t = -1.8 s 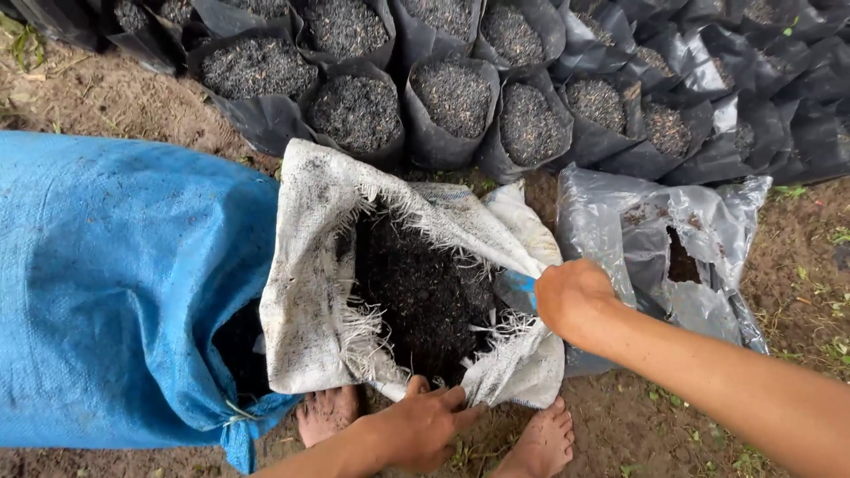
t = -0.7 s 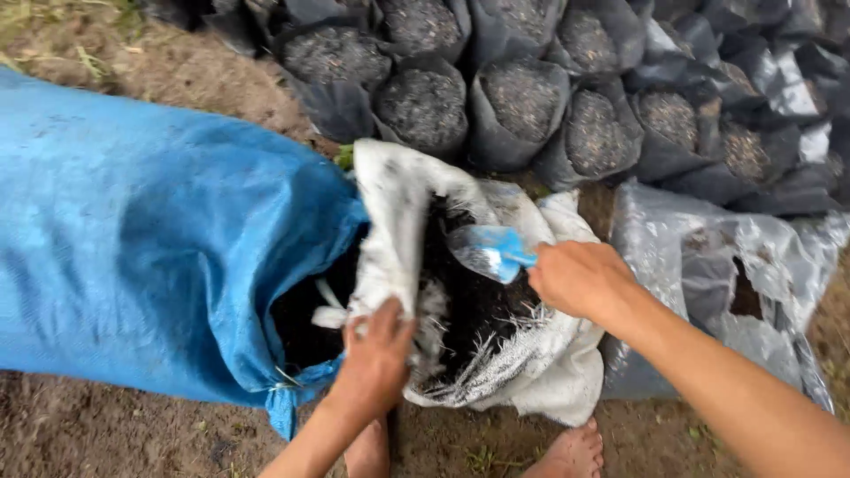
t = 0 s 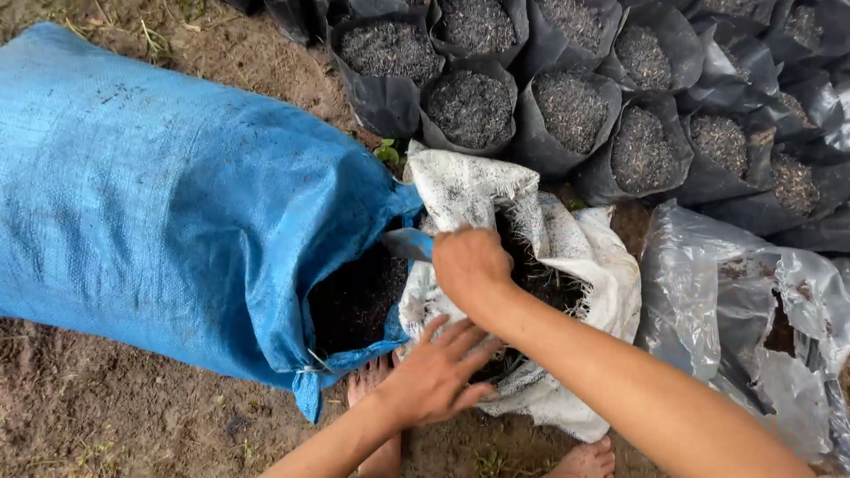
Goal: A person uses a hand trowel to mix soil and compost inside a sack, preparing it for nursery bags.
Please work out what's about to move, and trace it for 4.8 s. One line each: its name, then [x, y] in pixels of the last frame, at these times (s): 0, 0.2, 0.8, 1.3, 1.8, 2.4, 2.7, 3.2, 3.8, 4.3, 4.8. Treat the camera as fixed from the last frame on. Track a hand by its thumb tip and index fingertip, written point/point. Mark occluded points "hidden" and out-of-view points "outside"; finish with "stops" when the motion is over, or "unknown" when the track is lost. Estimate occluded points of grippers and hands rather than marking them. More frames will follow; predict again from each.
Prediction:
blue hand trowel: [417, 244] [418, 234] [415, 237] [408, 236] [412, 243] [396, 264] [374, 274] [377, 262] [389, 270] [408, 267] [568, 269]
left hand: [491, 388]/[500, 343] [407, 352]/[398, 341] [362, 304]/[342, 249] [341, 291]/[335, 242] [344, 288]/[337, 233] [330, 284]/[331, 230] [321, 287]/[335, 244] [304, 248]/[304, 220] [298, 243]/[304, 219] [299, 260]/[310, 231] [499, 346]/[505, 307]
right hand: [445, 254]/[460, 246] [463, 240]/[466, 233] [452, 249]/[458, 251] [440, 252]/[448, 257] [442, 264]/[453, 271] [430, 282]/[438, 290] [403, 293]/[415, 295] [398, 279]/[412, 276] [431, 281]/[431, 274] [458, 281]/[485, 284] [628, 295]/[653, 306]

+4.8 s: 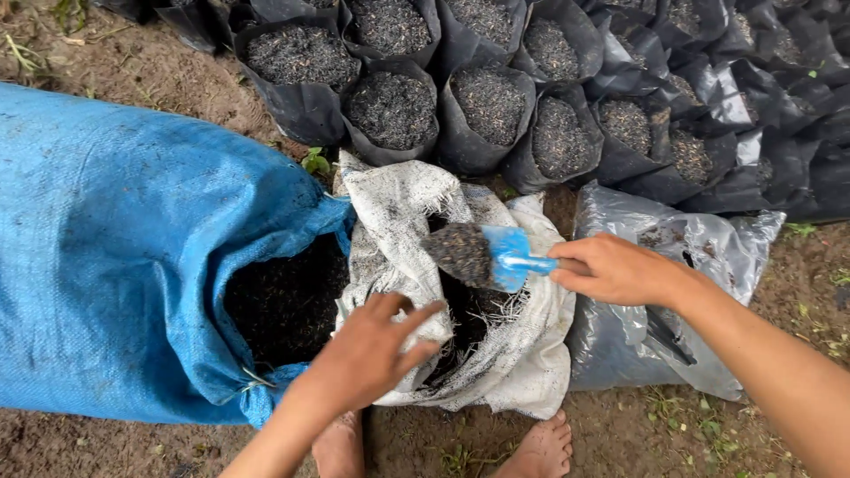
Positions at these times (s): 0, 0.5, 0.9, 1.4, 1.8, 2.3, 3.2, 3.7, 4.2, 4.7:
blue hand trowel: [499, 259] [508, 288] [479, 262] [531, 279] [608, 264] [828, 331] [737, 280] [716, 291] [705, 285] [717, 293]
white woven sack: [454, 299] [442, 290] [411, 285] [416, 281] [404, 277] [368, 254] stops
left hand: [439, 345]/[443, 305] [355, 309]/[336, 303] [258, 259]/[264, 231] [319, 298]/[304, 253] [409, 344]/[436, 306] [609, 387]/[622, 344] [654, 377]/[645, 323] [657, 388]/[641, 337] [658, 377]/[643, 337] [648, 381]/[636, 336]
right hand: [554, 276]/[577, 283] [556, 301]/[571, 313] [523, 269]/[539, 276] [572, 292]/[587, 284] [662, 313]/[643, 316] outside [758, 310]/[763, 303] [738, 311]/[740, 322] [714, 307]/[727, 324] [732, 319]/[742, 336]

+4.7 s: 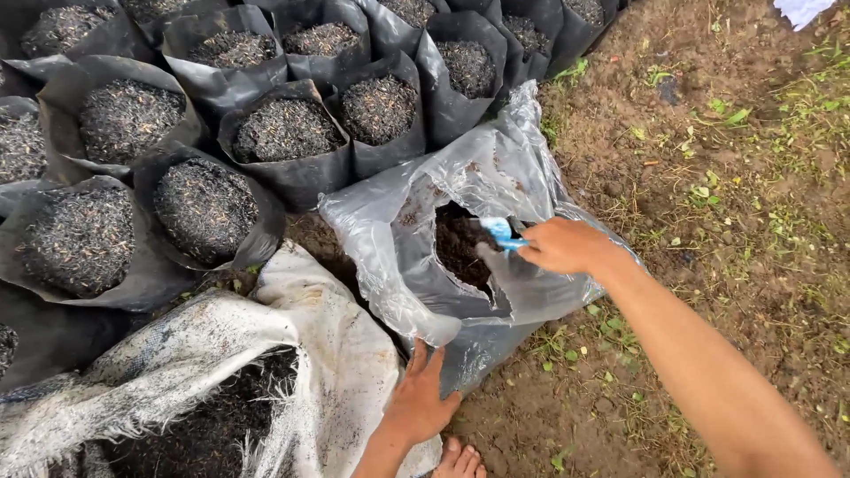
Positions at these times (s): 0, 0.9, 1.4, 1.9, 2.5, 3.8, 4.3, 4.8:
blue hand trowel: [493, 235] [502, 227] [528, 215] [322, 340] [216, 445] [507, 234] [489, 208] [474, 233]
white woven sack: [219, 390] [219, 390] [219, 390] [219, 390] [208, 447] [219, 408] stops
left hand: [464, 397]/[441, 343] [464, 391]/[442, 339] [395, 438]/[374, 419] [338, 461]/[330, 391] [364, 450]/[345, 405] [411, 438]/[347, 359] [465, 414]/[458, 358] [462, 417]/[458, 361]
right hand: [521, 253]/[541, 264] [534, 251]/[554, 265] [569, 240]/[601, 260] [378, 343]/[413, 343] [255, 428]/[288, 426] [556, 272]/[564, 262] [540, 232]/[533, 242] [505, 242]/[523, 243]

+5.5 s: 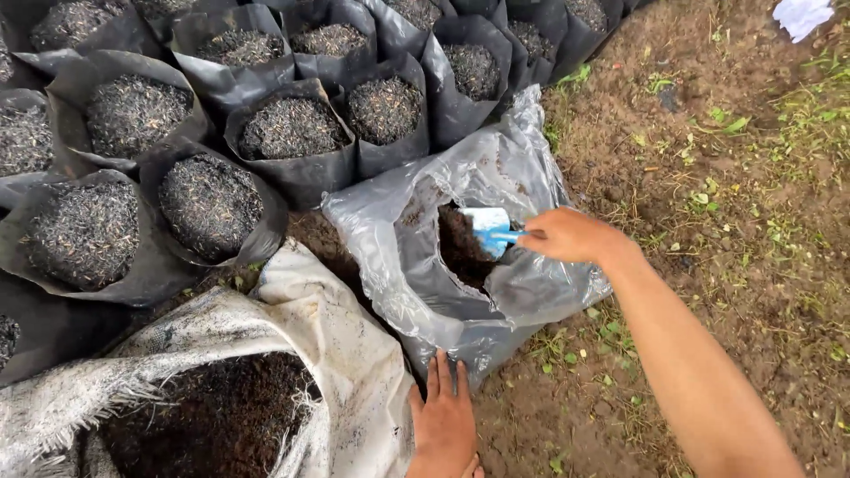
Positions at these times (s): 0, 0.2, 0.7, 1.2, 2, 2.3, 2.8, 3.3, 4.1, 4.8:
blue hand trowel: [489, 231] [505, 226] [535, 233] [495, 251] [228, 392] [247, 458] [170, 384] outside [121, 433] [142, 460]
white woven sack: [219, 396] [219, 396] [219, 396] [219, 396] [219, 396] [235, 420] [249, 409] [244, 409] [198, 456] [235, 429]
left hand: [461, 412]/[458, 362] [461, 421]/[459, 361] [434, 377]/[422, 355] [366, 443]/[320, 411] outside outside outside outside outside outside
right hand: [519, 245]/[544, 257] [542, 241]/[565, 256] [571, 251]/[593, 267] [538, 265]/[576, 285] [306, 365]/[293, 355] [279, 435]/[299, 431] [213, 391]/[208, 366] outside/[225, 463] [170, 421]/[168, 395] [189, 469]/[193, 439]

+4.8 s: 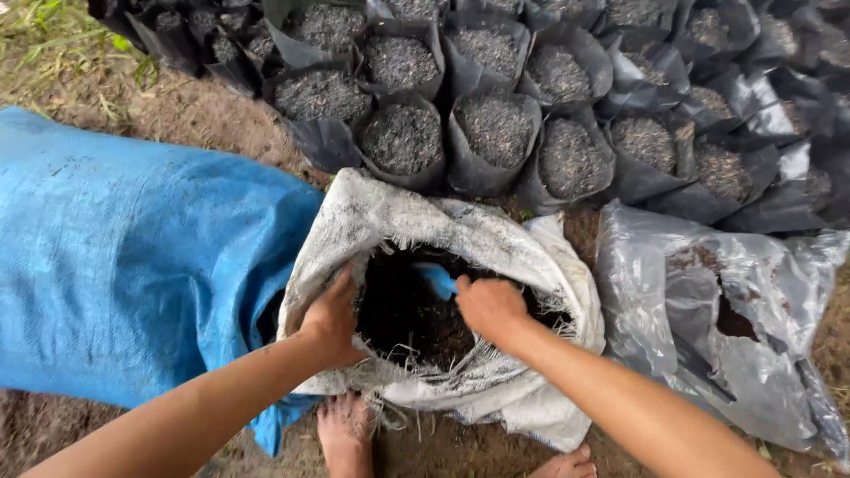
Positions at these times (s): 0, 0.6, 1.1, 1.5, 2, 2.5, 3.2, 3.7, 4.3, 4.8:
blue hand trowel: [437, 279] [454, 264] [468, 230] [463, 229] [431, 241] [429, 239] [498, 237] [527, 262] [492, 285] [467, 281]
left hand: [366, 358]/[344, 322] [365, 350]/[327, 319] [355, 289]/[326, 258] [370, 318]/[377, 286] [329, 293]/[341, 273] [351, 297]/[385, 275] [335, 292]/[352, 282] [345, 302]/[354, 284] [342, 277]/[365, 251] [359, 309]/[371, 263]
right hand: [463, 306]/[469, 290] [474, 284]/[487, 287] [488, 255]/[488, 234] [485, 257]/[487, 242] [466, 262]/[462, 248] [463, 265]/[456, 252] [522, 269]/[529, 260] [536, 300]/[542, 303] [515, 336]/[523, 326] [502, 308]/[491, 307]

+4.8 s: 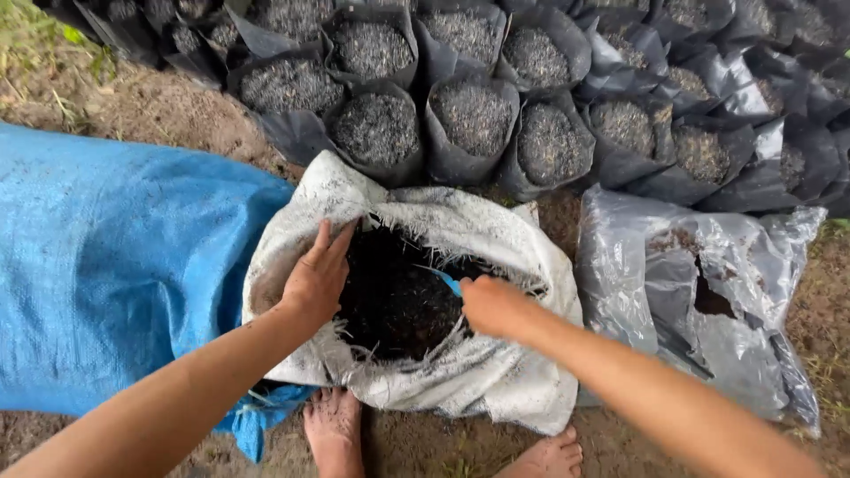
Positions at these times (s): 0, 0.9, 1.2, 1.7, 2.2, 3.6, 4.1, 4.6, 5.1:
blue hand trowel: [446, 280] [440, 317] [424, 322] [461, 338] [430, 267] [426, 249] [476, 249] [471, 273] [446, 324]
left hand: [337, 314]/[348, 265] [339, 384]/[330, 395] [340, 394]/[342, 392] [340, 393]/[338, 393] [342, 383]/[356, 389] [341, 334]/[340, 300] [360, 347]/[388, 304] [376, 356]/[380, 300] [374, 328]/[368, 260]
right hand: [482, 306]/[471, 306] [468, 317]/[497, 327] [443, 328]/[457, 324] [514, 334]/[497, 328] [453, 283]/[471, 273] [463, 269]/[468, 259] [500, 269]/[508, 264] [493, 314]/[498, 319] [475, 344]/[479, 338]

